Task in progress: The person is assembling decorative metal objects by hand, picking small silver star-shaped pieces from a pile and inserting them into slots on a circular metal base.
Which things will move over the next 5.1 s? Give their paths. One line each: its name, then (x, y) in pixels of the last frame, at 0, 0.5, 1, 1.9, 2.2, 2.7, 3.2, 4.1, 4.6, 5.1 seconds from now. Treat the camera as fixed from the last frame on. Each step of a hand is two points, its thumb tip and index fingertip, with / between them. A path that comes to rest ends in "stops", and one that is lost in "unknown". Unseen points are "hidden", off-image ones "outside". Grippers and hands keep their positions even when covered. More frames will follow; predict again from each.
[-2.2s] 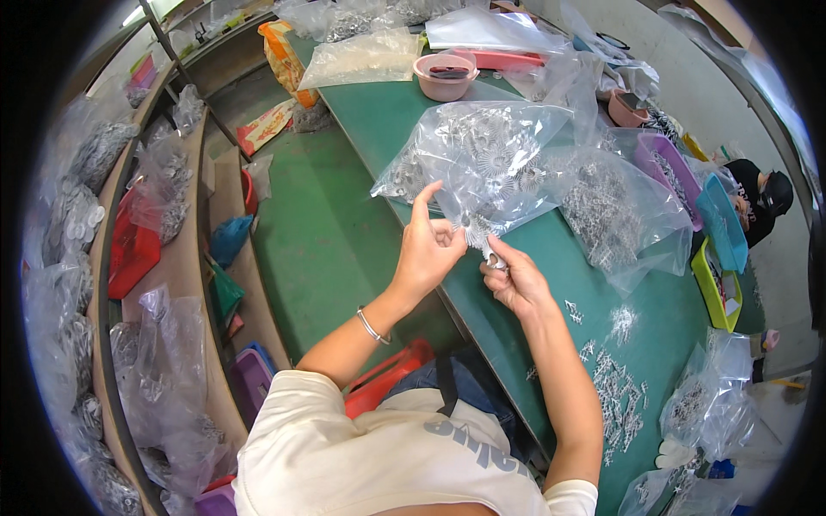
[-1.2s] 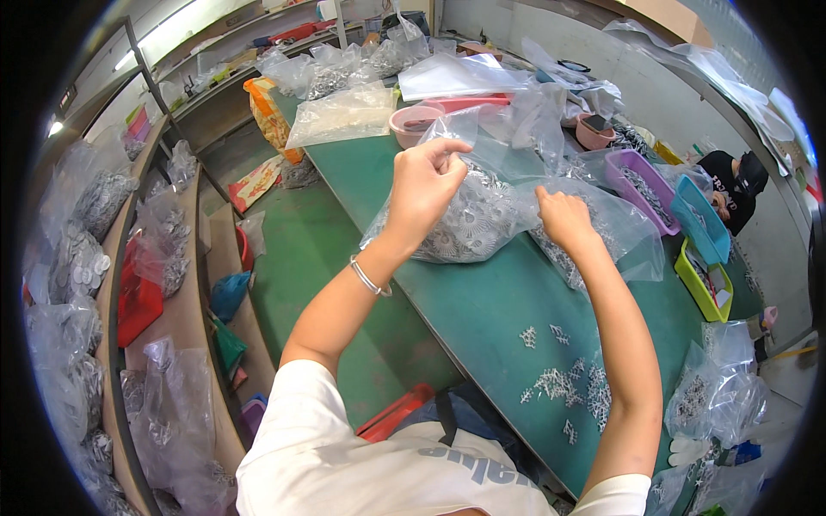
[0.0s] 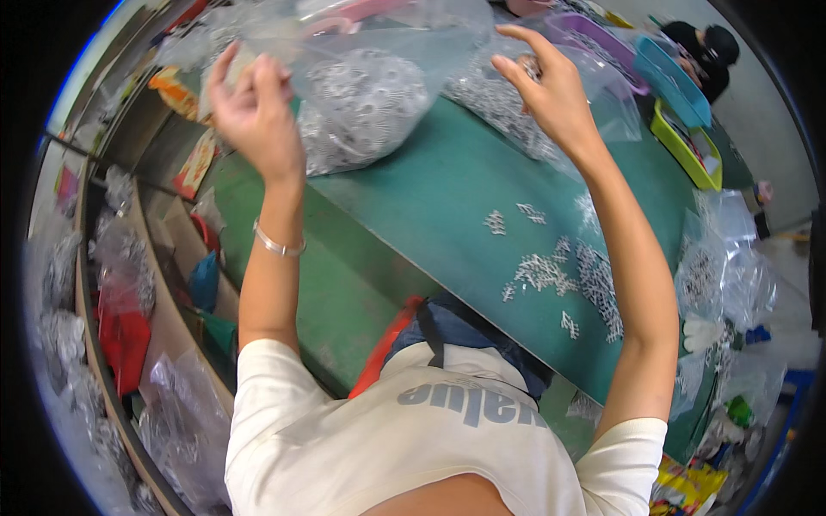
bunch of small silver branched pieces: (496, 222) (493, 225) (526, 245) (539, 271) (545, 305) (547, 308) (552, 309) (552, 303) (551, 313) (542, 309)
left hand: (270, 63)/(243, 49) (488, 237)/(492, 208) (519, 257)/(524, 228) (528, 271)/(536, 267) (523, 284)/(542, 283) (530, 290)/(550, 291) (539, 297)/(541, 294) (544, 297)/(545, 301) (539, 296)/(546, 291) (535, 290)/(538, 281)
right hand: (502, 67)/(508, 53) (590, 290)/(585, 274) (535, 249)/(536, 244) (551, 262)/(547, 284) (549, 278)/(561, 307) (546, 287)/(550, 310) (558, 282)/(568, 311) (569, 280)/(556, 309) (554, 312)/(548, 316) (535, 312)/(544, 303)

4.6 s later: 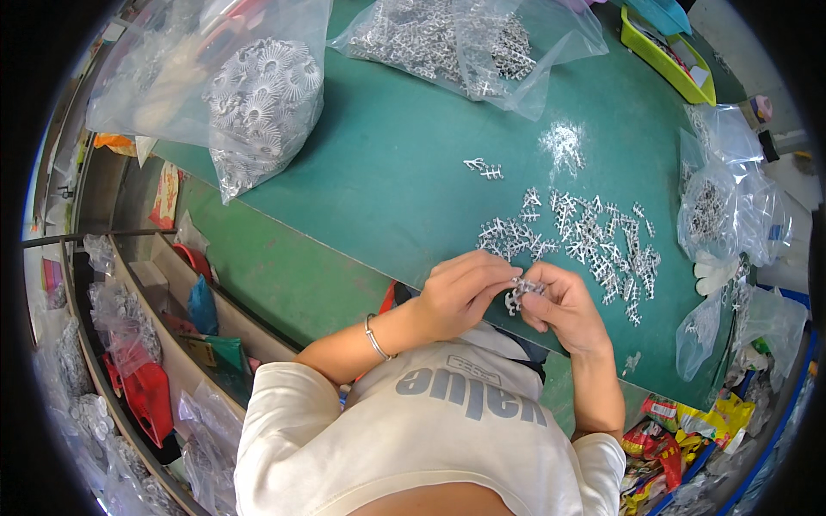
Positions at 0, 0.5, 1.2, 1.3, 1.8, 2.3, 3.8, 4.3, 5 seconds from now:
bunch of small silver branched pieces: (523, 292) (512, 287) (594, 281) (604, 280) (647, 276) (655, 285) (640, 314) (629, 315) (638, 290)
left hand: (505, 273)/(510, 267) (499, 266)/(500, 255) (488, 216)/(496, 186) (487, 203)/(497, 175) (516, 260)/(537, 232) (559, 261)/(590, 245) (613, 305)/(633, 287) (610, 303)/(630, 299) (598, 270)/(619, 255)
right hand: (525, 291)/(521, 294) (505, 290)/(513, 278) (589, 246)/(590, 234) (567, 225)/(579, 217) (661, 276)/(654, 259) (646, 279)/(654, 266) (631, 306)/(629, 305) (630, 315)/(624, 303) (641, 289)/(635, 280)

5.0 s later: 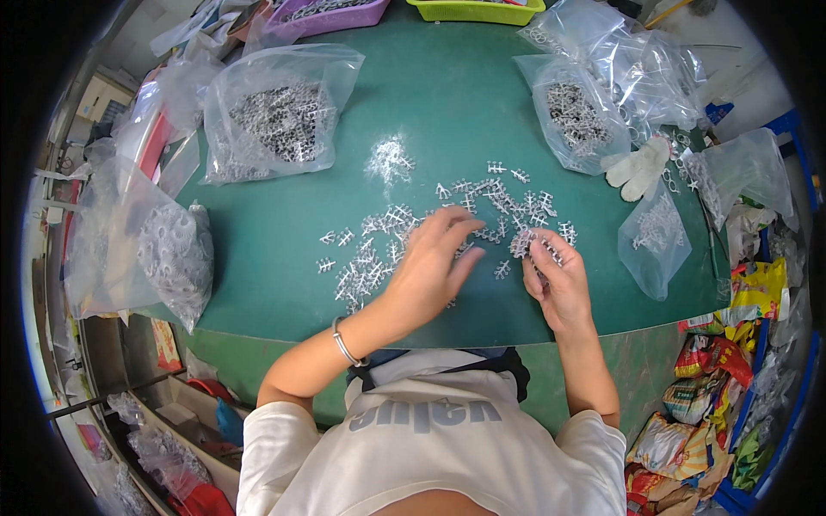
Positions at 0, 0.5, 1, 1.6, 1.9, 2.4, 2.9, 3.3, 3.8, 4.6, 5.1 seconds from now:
bunch of small silver branched pieces: (532, 245) (529, 256) (522, 273) (514, 283) (523, 292) (546, 268) (609, 274) (591, 242) (611, 255) (592, 272) (573, 271)
left hand: (469, 252)/(479, 226) (501, 267)/(503, 252) (495, 266)/(500, 260) (492, 276)/(499, 272) (486, 285)/(495, 280) (453, 252)/(459, 240) (459, 257)/(462, 241) (520, 226)/(528, 204) (536, 198)/(546, 188) (510, 255)/(533, 212) (518, 274)/(534, 239)
right hand: (533, 242)/(525, 237) (519, 258)/(518, 251) (519, 271)/(520, 267) (529, 268)/(521, 274) (505, 286)/(506, 289) (554, 247)/(548, 255) (619, 248)/(610, 233) (572, 244)/(579, 224) (589, 244)/(591, 243) (600, 242)/(588, 245) (552, 271)/(557, 256)

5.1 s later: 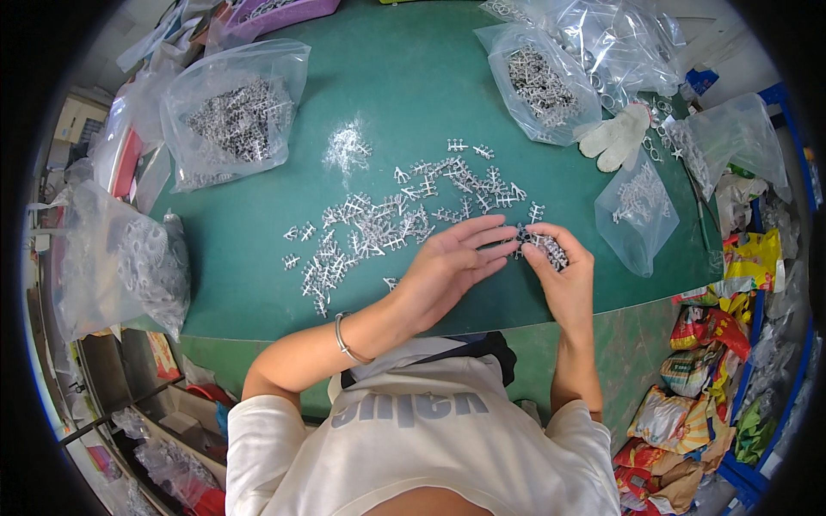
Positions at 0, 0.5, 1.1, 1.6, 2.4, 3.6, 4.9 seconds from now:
bunch of small silver branched pieces: (547, 249) (585, 233) (515, 187) (512, 194) hidden (411, 230) (425, 265)
left hand: (483, 257)/(501, 218) (432, 219)/(433, 183) (402, 312)/(426, 283) (347, 281)/(350, 255) (365, 277)/(372, 251) (332, 285)/(329, 265) (314, 287)/(312, 271)
right hand: (524, 250)/(529, 234) (566, 219)/(560, 222) (496, 186)/(500, 172) (490, 203)/(495, 188) (408, 253)/(400, 220) (396, 230)/(404, 219) (420, 267)/(409, 249)

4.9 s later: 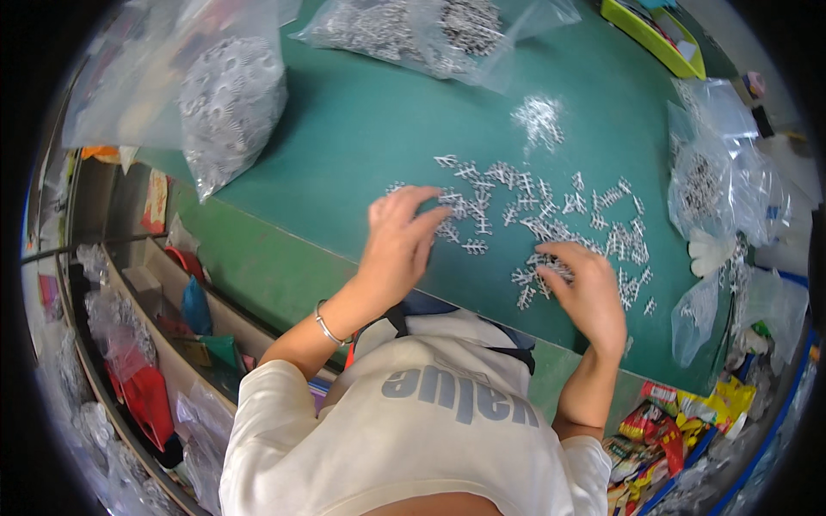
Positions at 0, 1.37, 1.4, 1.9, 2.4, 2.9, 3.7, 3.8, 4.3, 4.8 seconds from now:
bunch of small silver branched pieces: (555, 267) (647, 277) (647, 271) (648, 275) (660, 322) (646, 328) (617, 319) (616, 323) (671, 338) (658, 340)
left hand: (433, 227)/(446, 210) (514, 253)/(536, 231) (513, 252)/(535, 230) (518, 268)/(540, 241) (504, 249)/(526, 227) (550, 201)/(562, 183) (599, 314)/(644, 305) (597, 317)/(646, 304) (566, 258)/(593, 240) (558, 281)/(580, 270)
right hand: (549, 266)/(549, 245) (636, 267)/(647, 257) (637, 264)/(647, 256) (637, 266)/(646, 266) (657, 309)/(654, 314) (658, 306)/(646, 301) (615, 297)/(608, 286) (616, 300)/(608, 292) (689, 329)/(688, 321) (679, 327)/(679, 314)

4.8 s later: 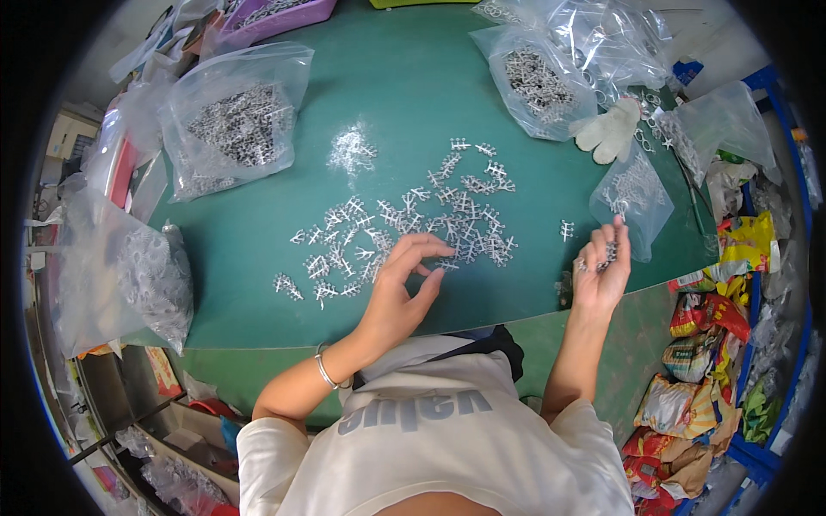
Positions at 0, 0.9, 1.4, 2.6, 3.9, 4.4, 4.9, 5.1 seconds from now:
bunch of small silver branched pieces: (607, 255) (427, 356) (425, 369) hidden (350, 346) (315, 279) (273, 139) hidden
small dark metal piece: hidden hidden hidden (451, 263) outside hidden hidden hidden
left hand: (440, 274)/(454, 252) (457, 334)/(472, 319) (452, 333)/(468, 342) (331, 304)/(322, 305) (348, 299)/(365, 288) (285, 254)/(300, 222) (246, 139)/(266, 119) (204, 116)/(229, 106)
right hand: (621, 228)/(613, 215) (501, 248)/(506, 222) (414, 291)/(395, 260) (434, 259)/(430, 248) outside (402, 262)/(394, 250) (421, 274)/(413, 268) (430, 270)/(422, 264)

